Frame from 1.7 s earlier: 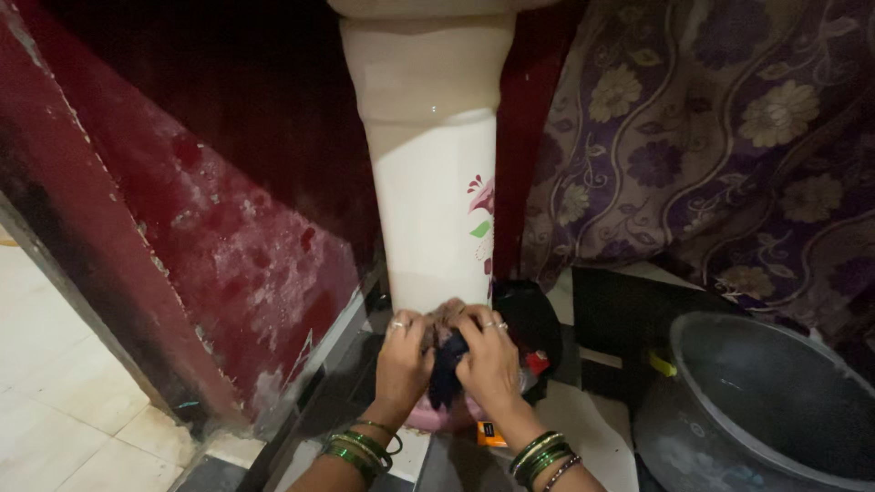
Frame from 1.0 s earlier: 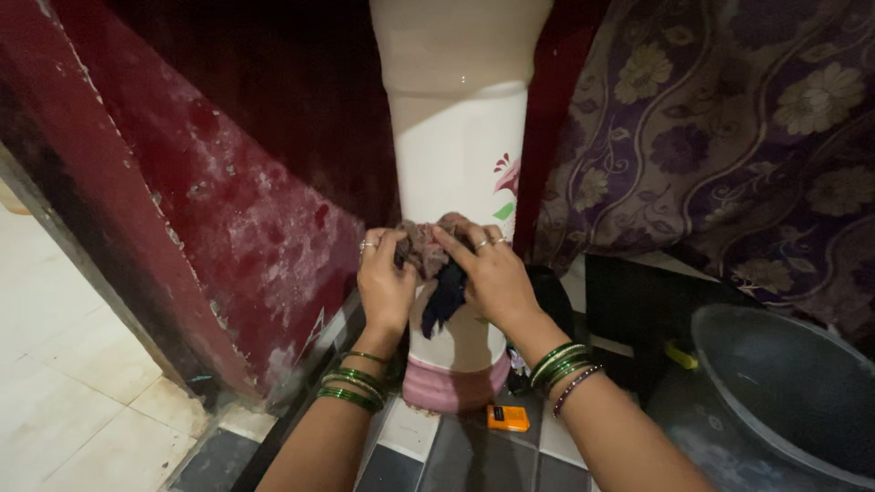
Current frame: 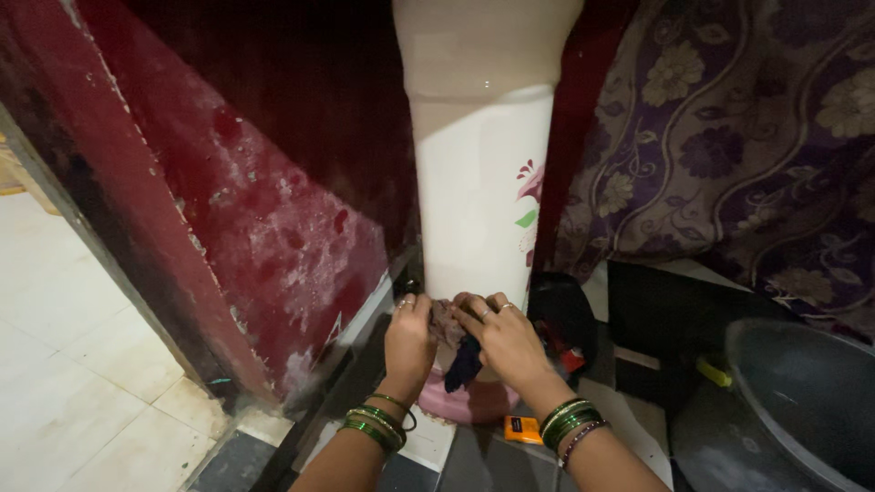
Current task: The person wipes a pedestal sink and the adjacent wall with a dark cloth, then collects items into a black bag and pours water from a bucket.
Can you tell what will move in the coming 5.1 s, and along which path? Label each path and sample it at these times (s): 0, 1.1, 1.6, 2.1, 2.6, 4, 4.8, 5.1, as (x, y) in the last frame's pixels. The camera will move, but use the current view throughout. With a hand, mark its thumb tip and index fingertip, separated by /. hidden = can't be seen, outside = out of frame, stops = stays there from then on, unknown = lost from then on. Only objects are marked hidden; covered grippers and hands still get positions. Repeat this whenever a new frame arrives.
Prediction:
dark navy and brown cloth: (455, 339) (515, 350) (502, 312) (452, 321) (460, 326) (512, 275) (470, 280) (471, 295)
left hand: (428, 319)/(428, 307) (488, 339)/(492, 326) (474, 302)/(477, 288) (413, 305)/(414, 287) (433, 318)/(432, 303) (494, 287)/(504, 261) (449, 291)/(432, 279) (446, 304)/(430, 293)
right hand: (485, 355)/(455, 306) (545, 348)/(516, 319) (539, 344)/(508, 282) (462, 332)/(435, 289) (485, 341)/(450, 297) (518, 305)/(542, 228) (475, 309)/(450, 250) (478, 326)/(441, 281)

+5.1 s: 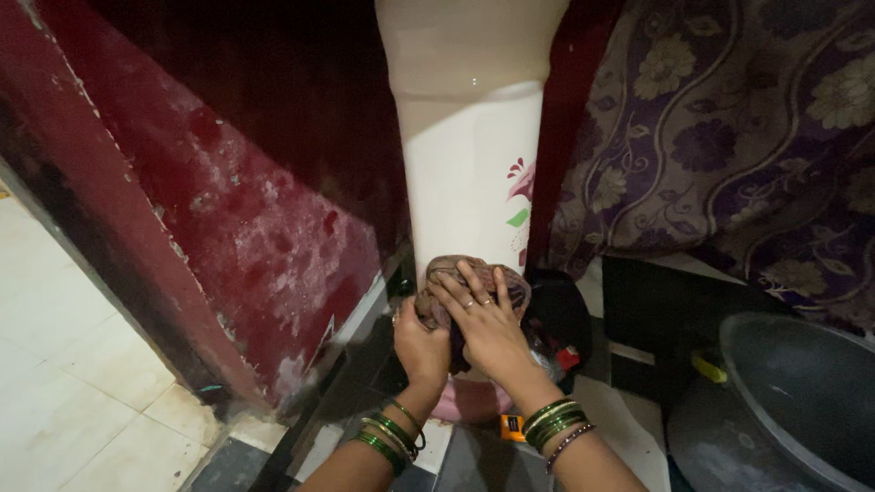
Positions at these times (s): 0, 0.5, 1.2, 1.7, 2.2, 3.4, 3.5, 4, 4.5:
dark navy and brown cloth: (465, 298) (475, 312) (506, 304) (521, 313) (539, 349) (551, 320) (545, 329) (545, 346) (558, 340)
left hand: (440, 307)/(424, 296) (455, 317)/(453, 298) (485, 311)/(490, 295) (505, 325)/(508, 309) (524, 350)/(518, 317) (529, 294)/(563, 300) (521, 299)/(549, 306) (546, 314)/(549, 311) (543, 326)/(512, 313)
right hand: (473, 329)/(434, 284) (487, 348)/(482, 278) (494, 327)/(514, 276) (490, 332)/(511, 285) (553, 352)/(547, 305) (581, 365)/(555, 319) (570, 372)/(539, 324) (546, 380)/(559, 299) (582, 327)/(592, 307)

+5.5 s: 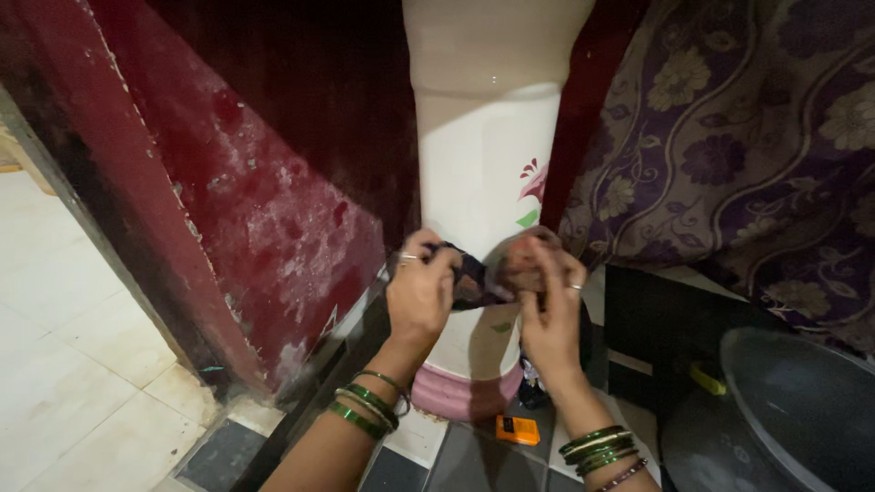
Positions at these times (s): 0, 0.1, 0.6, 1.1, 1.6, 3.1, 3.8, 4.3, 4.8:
dark navy and brown cloth: (489, 273) (477, 271) (480, 311) (481, 349) (468, 306) (449, 306) (436, 330) (431, 330) (434, 298)
left hand: (446, 273)/(455, 263) (450, 268)/(460, 263) (455, 324)/(453, 311) (454, 344)/(450, 342) (442, 301)/(432, 285) (433, 293)/(428, 283) (431, 326)/(425, 322) (426, 327)/(422, 317) (425, 293)/(416, 279)
right hand: (525, 291)/(536, 240) (499, 302)/(499, 250) (506, 349)/(482, 298) (506, 398)/(484, 336) (482, 347)/(489, 305) (469, 346)/(465, 300) (447, 357)/(441, 319) (441, 355)/(432, 317) (449, 325)/(435, 287)

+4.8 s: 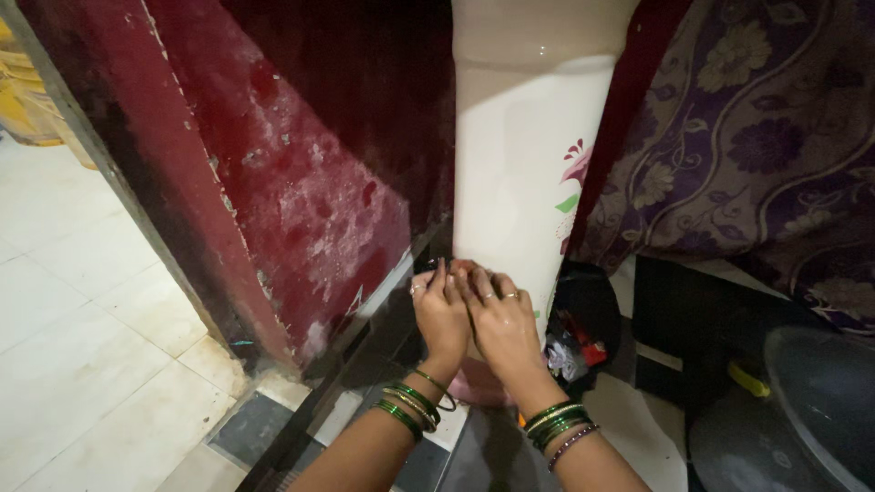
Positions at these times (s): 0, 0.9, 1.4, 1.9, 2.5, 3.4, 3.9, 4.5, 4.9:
dark navy and brown cloth: (462, 282) (454, 319) (477, 221) (482, 254) (470, 284) (493, 265) (498, 228) (485, 292) (471, 303)
left hand: (452, 276)/(443, 261) (445, 306)/(441, 301) (459, 210)/(454, 196) (480, 272)/(457, 236) (468, 295)/(445, 265) (486, 269)/(470, 241) (492, 246)/(466, 208) (480, 304)/(446, 277) (483, 305)/(460, 284)
right hand: (477, 310)/(464, 270) (477, 347)/(458, 304) (506, 246)/(476, 203) (507, 291)/(482, 246) (478, 325)/(466, 282) (505, 303)/(485, 262) (498, 274)/(488, 220) (491, 343)/(474, 292) (495, 334)/(470, 292)

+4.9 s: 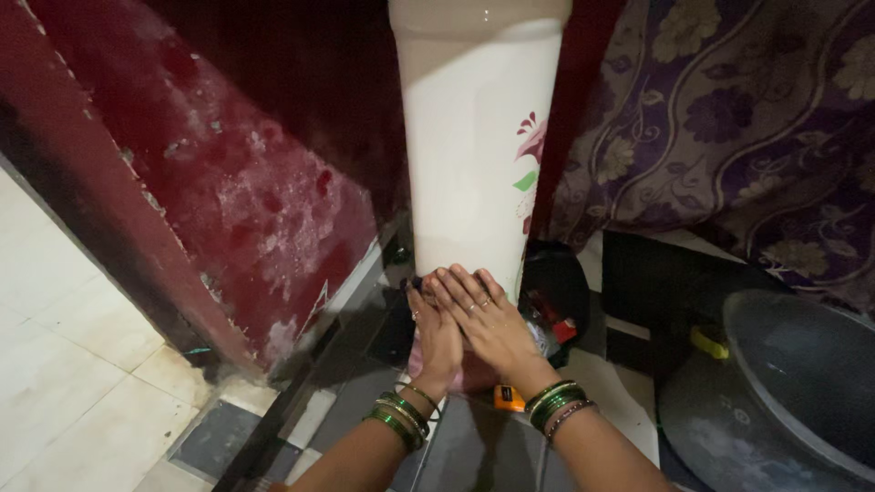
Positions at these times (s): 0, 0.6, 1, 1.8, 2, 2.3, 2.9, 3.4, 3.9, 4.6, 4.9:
dark navy and brown cloth: (437, 292) (440, 184) (461, 93) (467, 154) (456, 192) (453, 231) (449, 278) (426, 305) (445, 294) (496, 290) (486, 232)
left hand: (450, 293)/(426, 273) (447, 187)/(402, 162) (505, 104)/(441, 49) (524, 193)/(499, 127) (511, 229)/(478, 166) (506, 259)/(447, 203) (479, 299)/(414, 250) (441, 310)/(406, 281) (421, 278)/(416, 257) (472, 258)/(476, 239) (486, 212)/(452, 163)
right hand: (463, 321)/(435, 281) (472, 228)/(447, 168) (506, 135)/(521, 67) (501, 212)/(533, 149) (494, 243)/(511, 182) (497, 280)/(505, 212) (468, 317)/(487, 259) (458, 353)/(432, 295) (458, 347)/(469, 253) (507, 280)/(506, 258) (499, 254)/(502, 193)

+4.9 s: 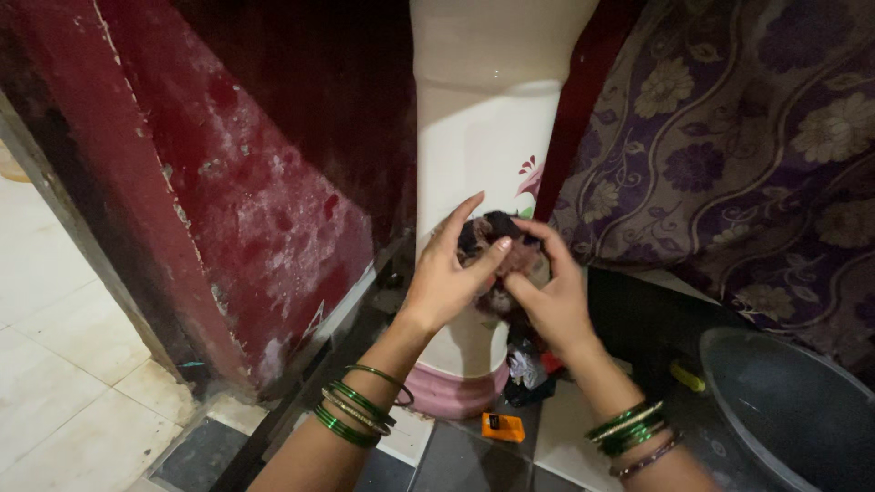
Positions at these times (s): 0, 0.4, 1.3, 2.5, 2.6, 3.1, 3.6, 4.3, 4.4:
dark navy and brown cloth: (499, 257) (483, 140) (471, 211) (459, 215) (453, 238) (444, 297) (444, 322) (454, 345) (458, 346)
left hand: (502, 240)/(473, 195) (472, 166)/(469, 118) (463, 262)/(448, 208) (453, 275)/(428, 206) (451, 282)/(418, 227) (445, 322)/(407, 285) (442, 348)/(415, 316) (455, 383)/(426, 341) (460, 385)/(431, 344)
right hand: (510, 278)/(515, 224) (502, 163)/(488, 119) (466, 261)/(455, 221) (452, 265)/(434, 222) (446, 285)/(427, 242) (438, 335)/(418, 298) (441, 354)/(421, 321) (463, 380)/(440, 350) (470, 383)/(445, 351)

